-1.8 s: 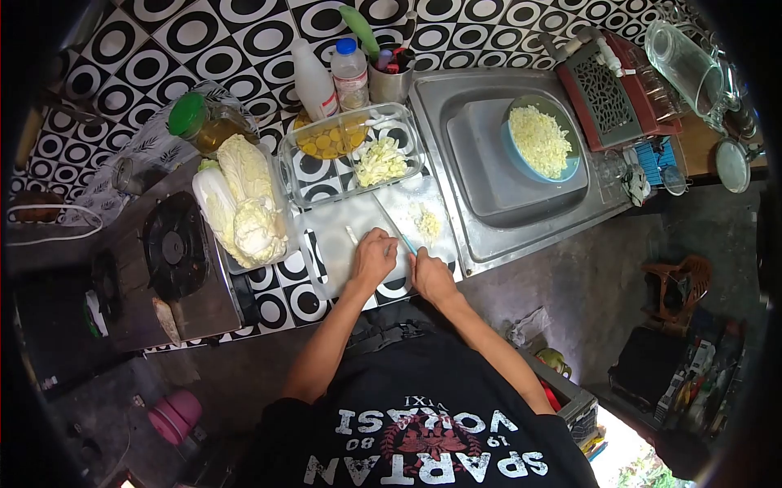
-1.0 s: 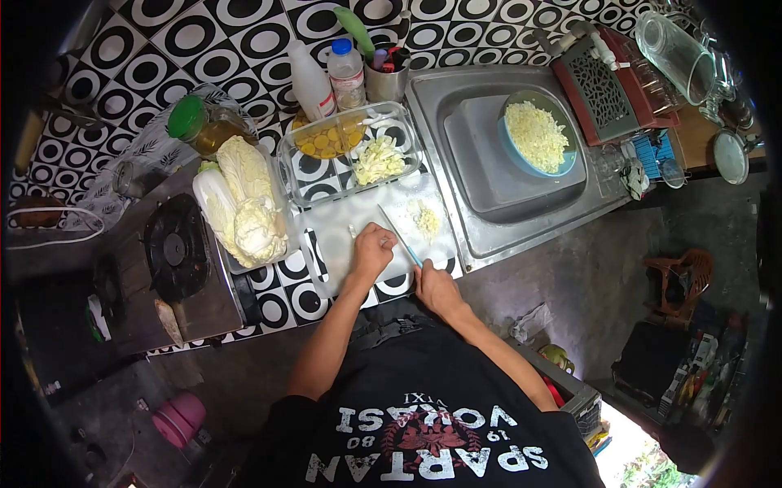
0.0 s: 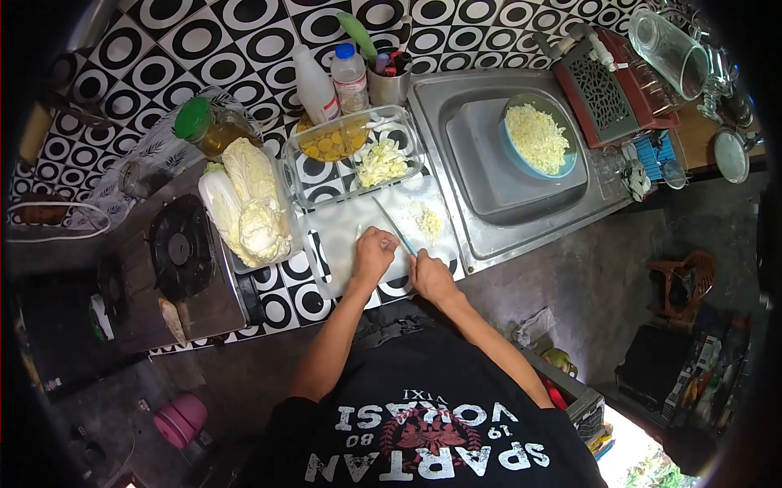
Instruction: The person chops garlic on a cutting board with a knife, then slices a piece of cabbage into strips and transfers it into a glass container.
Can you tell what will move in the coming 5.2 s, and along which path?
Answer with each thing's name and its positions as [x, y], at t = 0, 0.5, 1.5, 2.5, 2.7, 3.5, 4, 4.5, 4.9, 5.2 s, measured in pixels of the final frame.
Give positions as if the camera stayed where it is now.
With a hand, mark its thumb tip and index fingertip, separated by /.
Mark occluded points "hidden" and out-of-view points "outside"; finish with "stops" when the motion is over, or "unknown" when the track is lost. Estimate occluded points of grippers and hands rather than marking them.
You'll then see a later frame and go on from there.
blue-handled kitchen knife: [398, 232] [396, 235] [402, 240] [412, 241] [408, 243] [412, 245] [407, 237] [402, 235] [411, 246] [405, 241]
white garlic piece: [359, 232] [359, 232] [359, 232] [386, 249] [395, 248] stops
left hand: [392, 243]/[394, 241] [392, 249]/[393, 243] [400, 270]/[397, 242] [386, 254]/[388, 244] [396, 253]/[399, 246] stops
right hand: [412, 258]/[423, 263] [410, 259]/[421, 262] [416, 266]/[426, 269] [423, 269]/[433, 275] [421, 270]/[431, 276] [427, 271]/[438, 274] [422, 261]/[433, 264] [417, 258]/[428, 261] [427, 272]/[438, 274] [420, 263]/[431, 266]

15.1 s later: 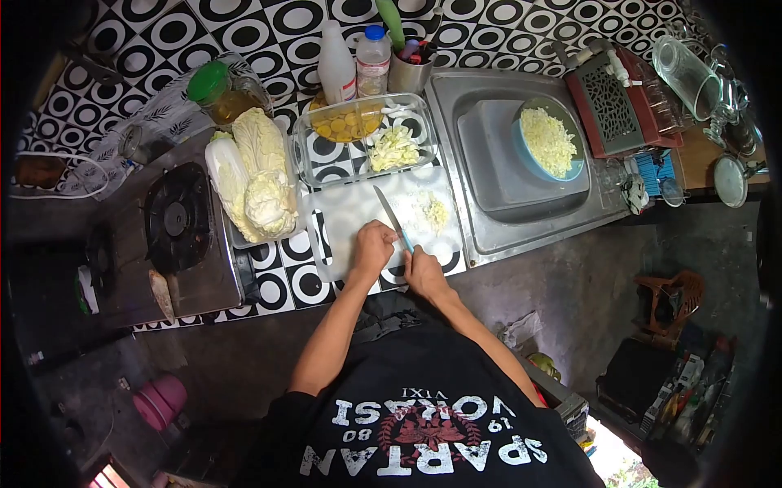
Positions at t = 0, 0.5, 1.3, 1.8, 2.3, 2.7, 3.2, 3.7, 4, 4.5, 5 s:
blue-handled kitchen knife: [397, 226] [397, 224] [396, 226] [394, 221] [393, 225] [389, 227] [394, 231] [427, 224] [422, 221] [435, 222] [448, 226]
left hand: [388, 238]/[394, 235] [392, 240]/[393, 239] [391, 239]/[391, 236] [391, 241]/[391, 238] [390, 241]/[390, 239] [393, 242]/[390, 239] [396, 240]/[393, 238] [401, 230]/[402, 217] [345, 254]/[343, 245] [431, 254]/[426, 235] [473, 264]/[470, 234]
right hand: [406, 252]/[414, 259] [407, 251]/[416, 257] [405, 256]/[414, 261] [402, 248]/[412, 254] [401, 253]/[410, 260] [401, 252]/[412, 257] [408, 257]/[418, 261] [435, 251]/[443, 255] [436, 250]/[445, 253] [458, 246]/[466, 245] [470, 247]/[480, 247]

